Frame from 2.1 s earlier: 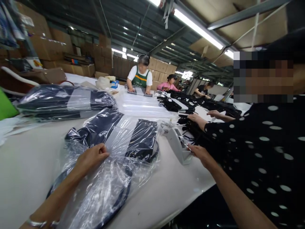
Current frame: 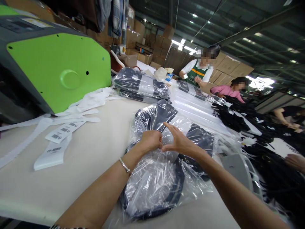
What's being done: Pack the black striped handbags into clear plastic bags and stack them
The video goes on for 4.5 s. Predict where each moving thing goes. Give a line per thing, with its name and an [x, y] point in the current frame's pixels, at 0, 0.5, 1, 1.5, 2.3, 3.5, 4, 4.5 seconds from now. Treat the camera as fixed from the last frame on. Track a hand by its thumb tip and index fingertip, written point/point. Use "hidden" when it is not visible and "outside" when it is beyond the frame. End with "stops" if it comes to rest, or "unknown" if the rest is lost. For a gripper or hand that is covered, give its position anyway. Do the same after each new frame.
black striped handbag in clear plastic bag: [164, 151] [167, 153] [166, 151] [166, 152] [171, 152] [171, 153] [168, 152] [168, 155]
left hand: [162, 148]/[159, 145] [162, 148]/[160, 145] [140, 140]/[138, 143] [128, 152]/[126, 149] [120, 201]/[120, 179] unknown
right hand: [163, 149]/[165, 125] [162, 151]/[164, 128] [169, 137]/[166, 124] [147, 134]/[150, 125] [176, 122]/[166, 118] [225, 169]/[222, 166] [217, 164]/[210, 164] [207, 159]/[201, 160]

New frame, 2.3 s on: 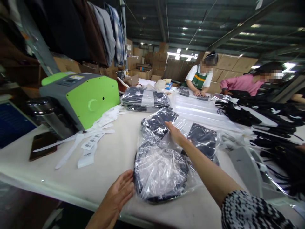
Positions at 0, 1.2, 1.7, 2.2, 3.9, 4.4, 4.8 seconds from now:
black striped handbag in clear plastic bag: [173, 149] [174, 151] [172, 151] [172, 153] [164, 153] [162, 158] [162, 149]
right hand: [172, 123]/[165, 121] [225, 159]/[225, 158] [216, 155]/[211, 157] [205, 152]/[202, 154] [197, 153]/[194, 154] [199, 148]/[197, 149] [193, 143]/[190, 145]

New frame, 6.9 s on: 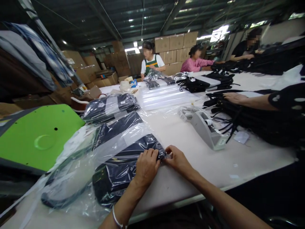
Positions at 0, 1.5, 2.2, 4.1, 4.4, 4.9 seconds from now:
black striped handbag in clear plastic bag: [119, 156] [116, 159] [116, 160] [118, 150] [117, 151] [114, 159]
piece of clear tape: hidden hidden hidden [223, 134] [221, 134] [229, 146]
left hand: [158, 158]/[158, 152] [153, 163]/[156, 155] [165, 193]/[169, 186] [153, 162]/[146, 155] [154, 162]/[147, 155] [154, 162]/[149, 157]
right hand: [166, 158]/[166, 153] [158, 162]/[160, 162] [157, 157]/[157, 160] [224, 128]/[226, 134] [221, 129]/[221, 132] [229, 146]/[231, 150]

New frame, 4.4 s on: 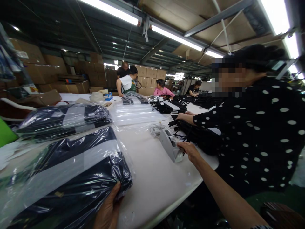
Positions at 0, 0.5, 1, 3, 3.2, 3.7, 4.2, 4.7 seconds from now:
black striped handbag in clear plastic bag: [71, 175] [65, 186] [59, 192] [62, 213] [59, 212] [54, 209] [94, 177] [94, 170]
piece of clear tape: [179, 147] [184, 157] [128, 190] hidden hidden hidden hidden hidden
left hand: [120, 182]/[114, 175] [121, 182]/[116, 176] [120, 181]/[119, 181] unknown
right hand: [178, 143]/[178, 146] [184, 157]/[185, 160] [130, 183]/[133, 189] outside outside [120, 178]/[124, 174] [136, 191]/[136, 191] [126, 203]/[126, 196]

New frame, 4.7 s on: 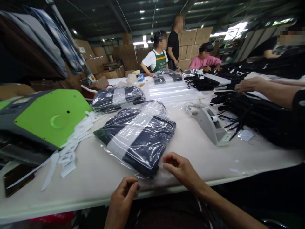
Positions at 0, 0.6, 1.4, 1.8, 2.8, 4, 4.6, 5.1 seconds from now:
black striped handbag in clear plastic bag: [137, 135] [135, 134] [132, 133] [134, 134] [134, 134] hidden hidden [130, 139]
piece of clear tape: hidden hidden hidden hidden hidden hidden [226, 129] [234, 137]
left hand: [138, 182]/[138, 182] [149, 169]/[147, 162] [146, 159]/[143, 155] [146, 159]/[144, 154] [142, 164]/[142, 160] unknown
right hand: [164, 164]/[163, 159] [150, 164]/[144, 159] [147, 163]/[139, 161] [147, 163]/[136, 159] [140, 165]/[133, 163] [180, 148]/[177, 145] [222, 123]/[223, 127] [236, 134]/[241, 138]

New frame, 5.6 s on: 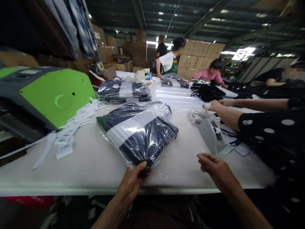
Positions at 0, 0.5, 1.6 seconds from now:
piece of clear tape: [198, 156] [151, 164] hidden
right hand: [199, 158]/[199, 158] [150, 161]/[157, 161] [150, 166]/[157, 161]

